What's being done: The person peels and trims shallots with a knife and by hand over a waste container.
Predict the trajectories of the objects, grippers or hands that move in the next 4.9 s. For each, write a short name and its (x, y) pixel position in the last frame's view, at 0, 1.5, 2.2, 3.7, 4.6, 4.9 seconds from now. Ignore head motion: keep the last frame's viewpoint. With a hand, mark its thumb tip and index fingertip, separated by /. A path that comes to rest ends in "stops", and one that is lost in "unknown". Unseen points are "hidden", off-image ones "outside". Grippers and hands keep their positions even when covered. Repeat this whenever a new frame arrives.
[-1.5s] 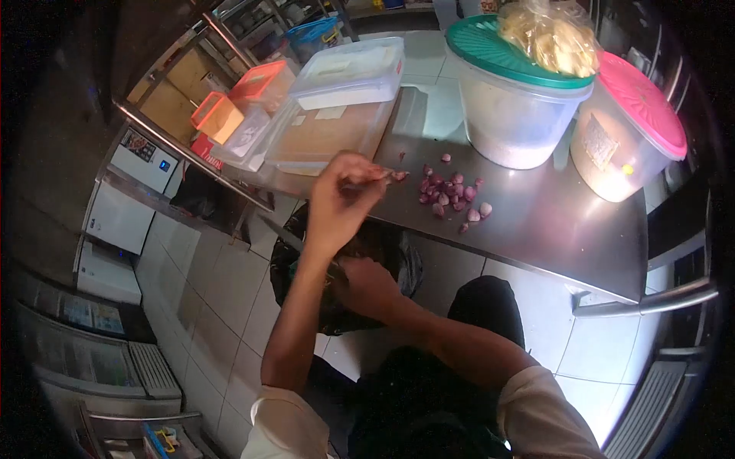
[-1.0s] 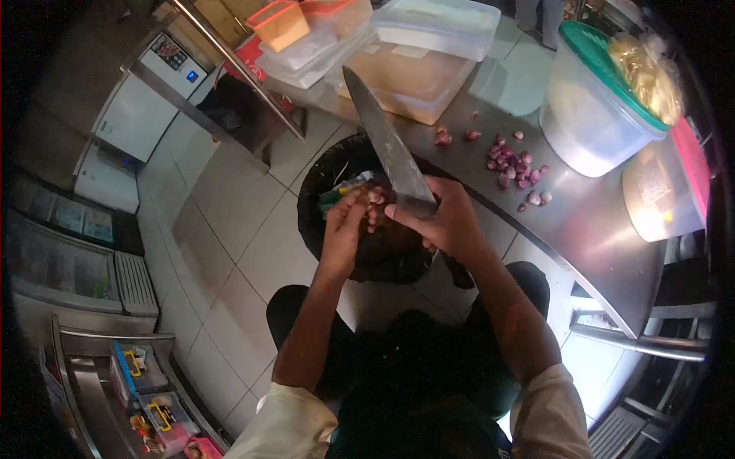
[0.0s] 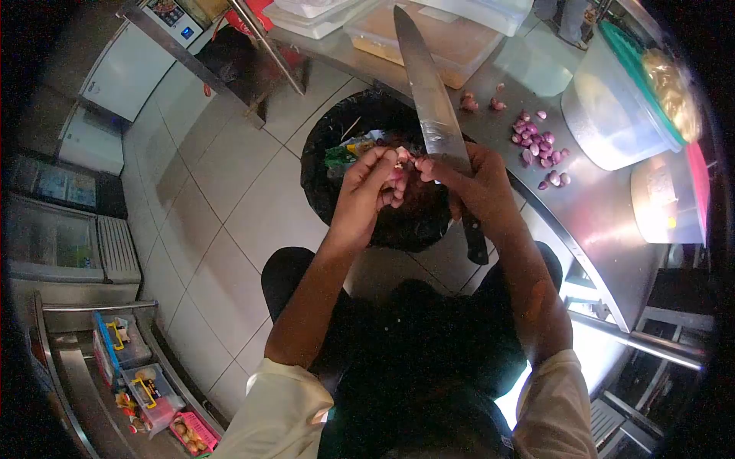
large kitchen knife with black handle: (441, 129) (432, 139) (430, 129) (403, 135) (422, 133) (418, 136)
left hand: (392, 149)/(406, 159) (397, 159)/(406, 158) (407, 166)/(411, 157) (412, 174)/(412, 167) (398, 157)/(407, 150) (397, 158)/(398, 148)
right hand: (425, 164)/(427, 165) (414, 162)/(422, 164) (420, 165)/(431, 158) (419, 178)/(430, 161) stops

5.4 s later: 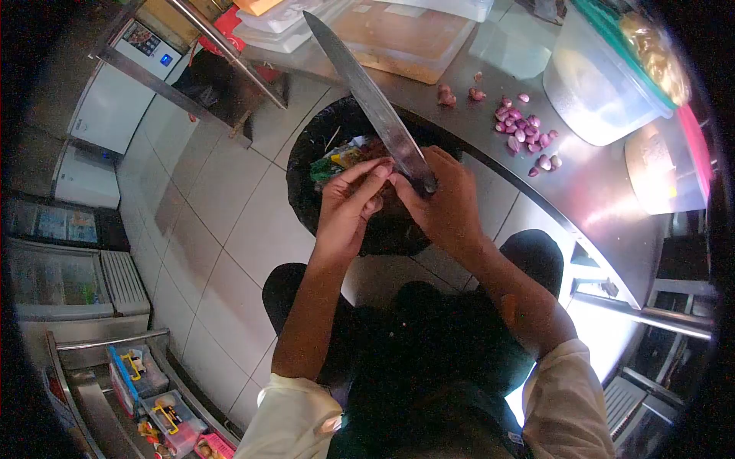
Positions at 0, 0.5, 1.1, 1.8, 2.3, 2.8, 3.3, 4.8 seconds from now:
large kitchen knife with black handle: (394, 135) (387, 137) (394, 133) (415, 123) (379, 145) (390, 140) (379, 144) (393, 133)
right hand: (400, 175)/(410, 161) (407, 181)/(407, 158) (406, 175)/(412, 160) (417, 156)/(420, 157) (402, 178)/(407, 160) (407, 175)/(412, 163) (405, 184)/(411, 170) (407, 173)/(415, 165)

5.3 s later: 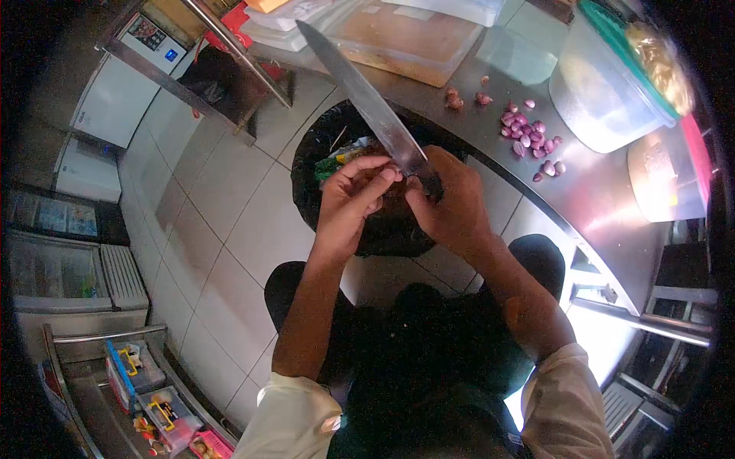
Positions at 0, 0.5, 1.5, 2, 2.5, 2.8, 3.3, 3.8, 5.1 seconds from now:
large kitchen knife with black handle: (395, 138) (388, 144) (414, 132) (388, 140) (408, 131) (400, 134) (419, 124) (406, 137) (389, 139)
left hand: (386, 168)/(390, 156) (390, 174)/(393, 174) (396, 174)/(402, 161) (389, 175)/(391, 156) (393, 174)/(399, 160) (391, 173)/(397, 162) (393, 176)/(399, 163) (386, 172)/(394, 156) (396, 178)/(394, 170)

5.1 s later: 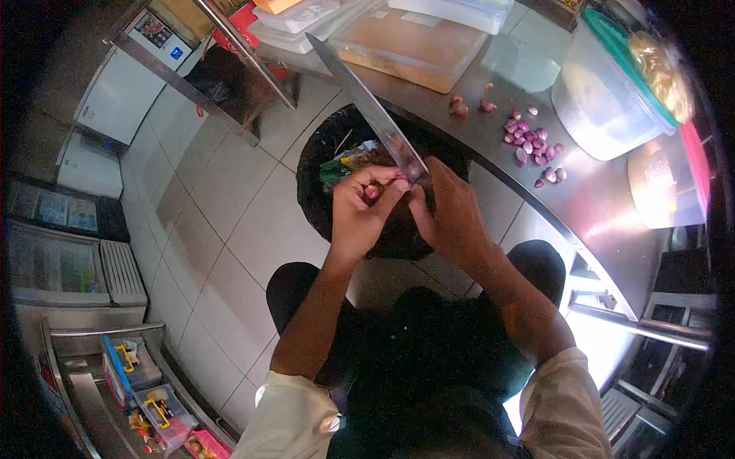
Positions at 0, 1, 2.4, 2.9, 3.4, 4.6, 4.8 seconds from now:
large kitchen knife with black handle: (396, 142) (389, 145) (387, 140) (386, 140) (384, 141) (398, 134) (414, 130)
right hand: (417, 188)/(424, 161) (411, 187)/(418, 164) (417, 181)/(423, 168) (413, 187)/(416, 163) (414, 187)/(421, 171) (418, 181)/(424, 164) (422, 172)/(430, 163)

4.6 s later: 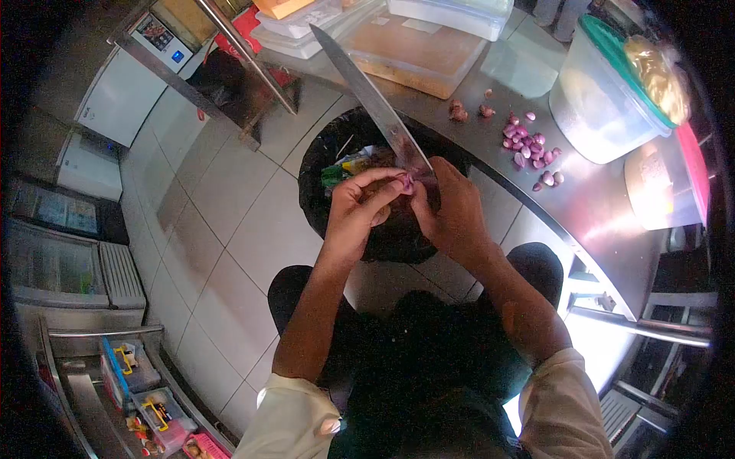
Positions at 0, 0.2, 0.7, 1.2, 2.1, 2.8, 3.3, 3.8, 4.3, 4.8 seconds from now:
large kitchen knife with black handle: (400, 139) (415, 135) (395, 142) (396, 142) (391, 145) (406, 138) (417, 132) (413, 139) (392, 145) (397, 142)

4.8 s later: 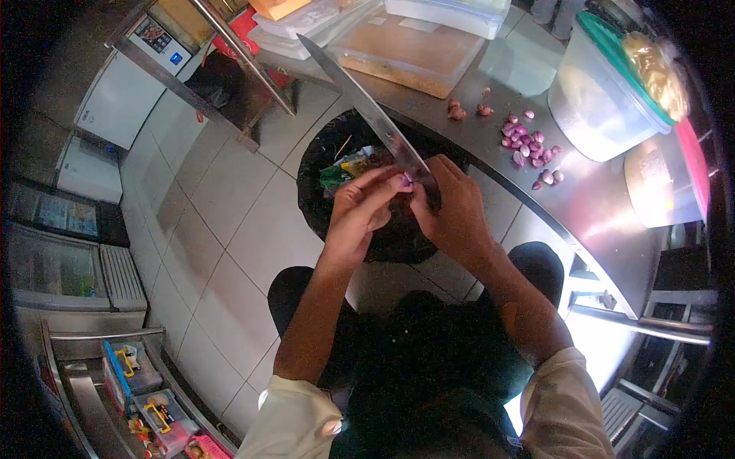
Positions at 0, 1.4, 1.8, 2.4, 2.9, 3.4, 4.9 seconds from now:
small purple shallot: (407, 180) (400, 179) (402, 180) (403, 179) (399, 181) (402, 175) (391, 175)

